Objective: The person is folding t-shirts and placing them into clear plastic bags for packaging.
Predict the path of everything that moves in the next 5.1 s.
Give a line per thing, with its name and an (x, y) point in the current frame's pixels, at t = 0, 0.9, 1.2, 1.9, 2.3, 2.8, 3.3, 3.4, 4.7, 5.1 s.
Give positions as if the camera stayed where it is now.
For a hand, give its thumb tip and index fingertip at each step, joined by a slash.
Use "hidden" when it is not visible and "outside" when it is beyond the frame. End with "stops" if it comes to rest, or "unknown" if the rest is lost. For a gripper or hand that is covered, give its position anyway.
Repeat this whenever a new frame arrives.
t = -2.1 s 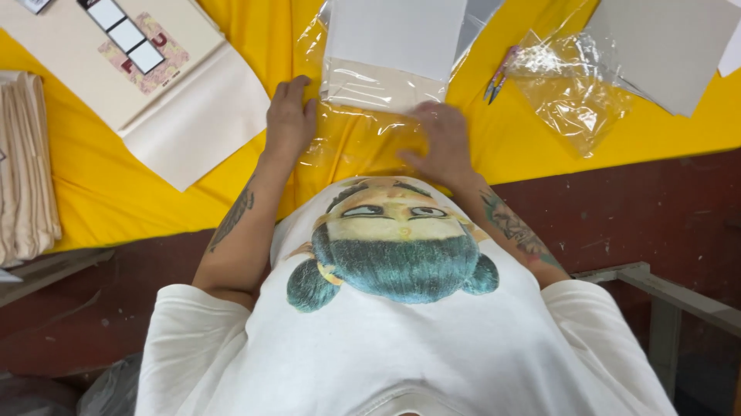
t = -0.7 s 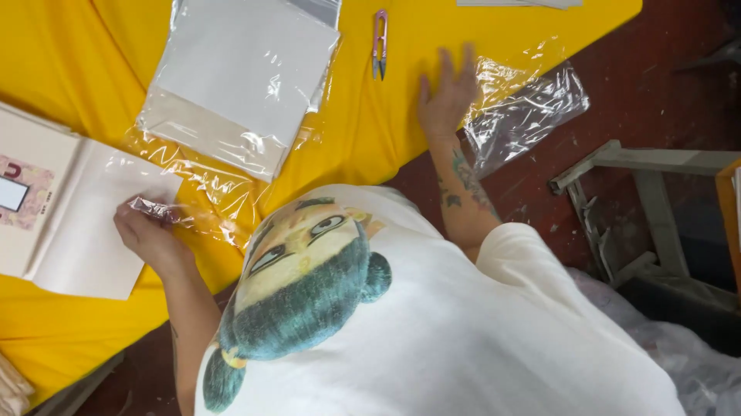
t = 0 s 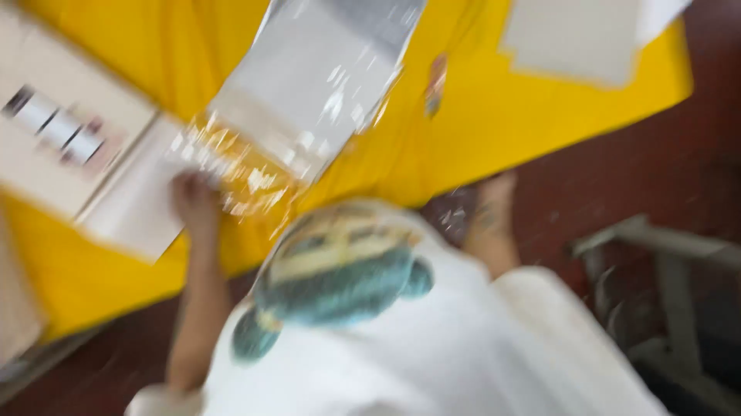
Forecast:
folded cream t-shirt in clear bag: (295, 102) (260, 124) (265, 129) (268, 131) (269, 129) (282, 119) (267, 125) (269, 132) (232, 56) (260, 85)
left hand: (193, 191)/(191, 189) (171, 206)/(187, 207) (198, 179)/(200, 168) (174, 245)/(172, 243) (220, 198)/(226, 184) (225, 162)/(198, 126) (157, 188)/(156, 181) (200, 202)/(199, 190) (125, 69)/(122, 55) (156, 190)/(215, 172)
right hand: (577, 169)/(563, 166) (243, 167)/(249, 168) (243, 167)/(248, 170) (238, 212)/(235, 177) (237, 185)/(242, 182) (231, 192)/(234, 177) (300, 208)/(271, 178) (327, 171)/(294, 160) (304, 110)/(316, 73) (323, 114)/(341, 97)

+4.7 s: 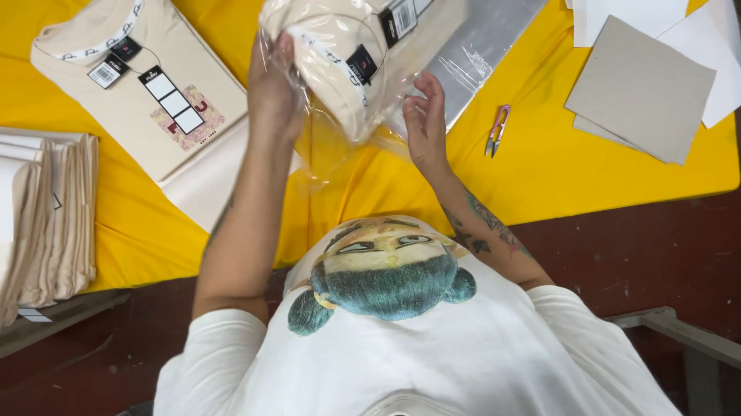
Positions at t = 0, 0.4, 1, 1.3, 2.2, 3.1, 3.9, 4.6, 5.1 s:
folded cream t-shirt in clear bag: (365, 49) (359, 86) (370, 81) (321, 82) (327, 107) (327, 114) (320, 126) (316, 99) (323, 80)
left hand: (281, 42)/(276, 34) (259, 149)/(305, 149) (383, 201)/(384, 210) (329, 176)/(334, 171) (319, 177)/(317, 178) (322, 178)/(321, 178) (217, 336)/(225, 330) (316, 106)/(325, 94) (364, 75)/(359, 65)
right hand: (411, 101)/(427, 74) (408, 119)/(423, 110) (336, 50)/(345, 38) (355, 156)/(346, 121) (335, 160)/(322, 127) (334, 160)/(321, 130) (344, 146)/(329, 131) (398, 162)/(390, 158) (398, 142)/(407, 150)

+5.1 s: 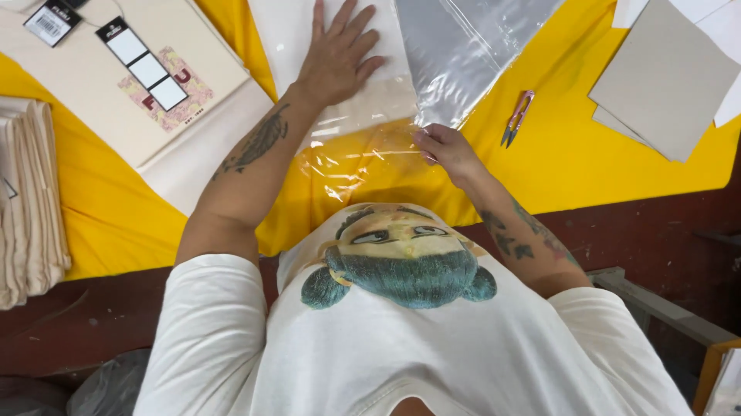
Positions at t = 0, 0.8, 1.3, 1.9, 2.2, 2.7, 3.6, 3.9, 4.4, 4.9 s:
folded cream t-shirt in clear bag: (333, 55) (360, 106) (366, 109) (356, 87) (356, 87) (357, 86) (362, 59) outside hidden hidden
folded cream t-shirt with tags and white paper: (141, 67) (141, 67) (141, 67) (141, 67) (141, 67) (141, 67) (141, 67) (141, 67) (141, 67) (164, 91)
left hand: (383, 55)/(376, 39) (317, 182)/(335, 170) (312, 154)/(322, 153) (297, 117)/(300, 123) (292, 123)/(297, 126) (383, 146)/(386, 115) (355, 142)/(359, 102) (269, 18)/outside (279, 20)/(280, 6) (145, 168)/(110, 164)
right hand: (414, 135)/(422, 144) (431, 154)/(422, 148) (445, 121)/(435, 123) (433, 91)/(424, 92) (428, 85)/(427, 90) (431, 86)/(429, 91) (416, 64)/(402, 67) (437, 72)/(421, 83) (408, 111)/(406, 89) (348, 130)/(349, 116)

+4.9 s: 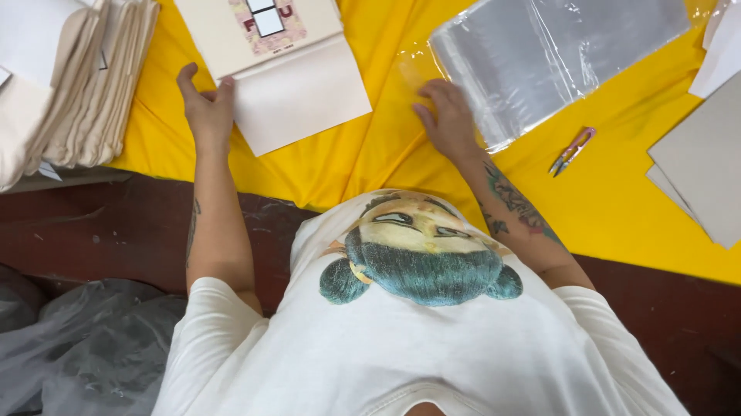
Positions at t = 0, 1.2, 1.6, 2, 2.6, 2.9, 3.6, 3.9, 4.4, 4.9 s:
folded cream t-shirt with tags and white paper: (264, 21) outside outside (377, 82) (423, 102) (421, 105) (433, 105) stops
right hand: (416, 103)/(421, 91) (288, 36)/(295, 40) (300, 30)/(308, 23) (424, 68)/(445, 28) (386, 175)/(400, 127) (396, 166)/(409, 163) (403, 172)/(410, 176) (390, 179)/(398, 176) (390, 179)/(398, 173) (506, 122)/(513, 110)

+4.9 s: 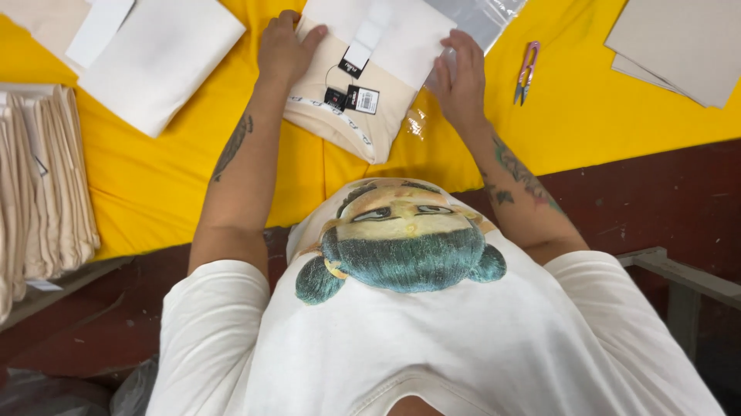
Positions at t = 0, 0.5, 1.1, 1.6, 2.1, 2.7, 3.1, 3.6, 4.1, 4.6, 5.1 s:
folded cream t-shirt with tags and white paper: (365, 69) (349, 75) (352, 77) (348, 78) (348, 72) (345, 69) (344, 67) (340, 62) (347, 72) (301, 115) (275, 133)
flat clear plastic bag: (480, 21) (480, 21) (480, 21) (480, 21) (480, 21) (480, 21) (480, 21) (480, 21) (480, 21) (480, 21) (431, 20)
left hand: (320, 26)/(297, 21) (329, 56)/(313, 56) (366, 84)/(344, 69) (302, 101)/(307, 95) (313, 64)/(316, 53) (331, 84)/(327, 62) (321, 66)/(321, 63) (316, 70)/(322, 70) (322, 40)/(294, 19) (276, 79)/(258, 50) (258, 74)/(248, 57)
right hand: (437, 60)/(439, 44) (415, 38)/(424, 27) (391, 47)/(392, 17) (378, 61)/(375, 36) (349, 112)/(362, 80) (364, 75)/(354, 65) (349, 75)/(350, 67) (349, 32)/(348, 32) (411, 60)/(431, 43) (380, 89)/(392, 91) (423, 54)/(417, 61)

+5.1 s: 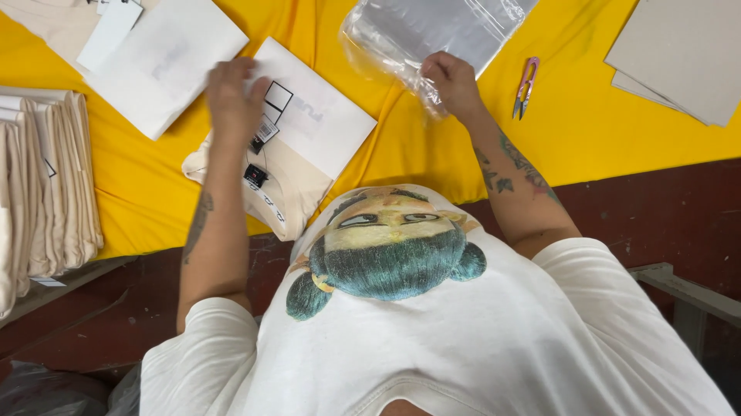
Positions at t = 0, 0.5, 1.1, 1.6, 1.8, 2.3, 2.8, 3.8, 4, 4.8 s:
flat clear plastic bag: (438, 32) (457, 20) (450, 25) (449, 32) (449, 36) (449, 27) (445, 33) (431, 53) (429, 56) (411, 45)
left hand: (267, 82)/(258, 65) (384, 74)/(387, 74) (384, 57)/(365, 81) (371, 64)/(346, 65) (381, 61)/(374, 46) (389, 43)/(393, 63) (391, 57)/(392, 61) (262, 83)/(255, 78) (271, 82)/(267, 74) (296, 78)/(303, 72)
right hand: (428, 66)/(422, 73) (404, 87)/(409, 74) (381, 95)/(395, 74) (447, 35)/(441, 44) (451, 30)/(446, 41) (446, 33)/(440, 45) (445, 33)/(441, 46) (392, 74)/(390, 65) (377, 72)/(368, 58) (372, 70)/(362, 48)

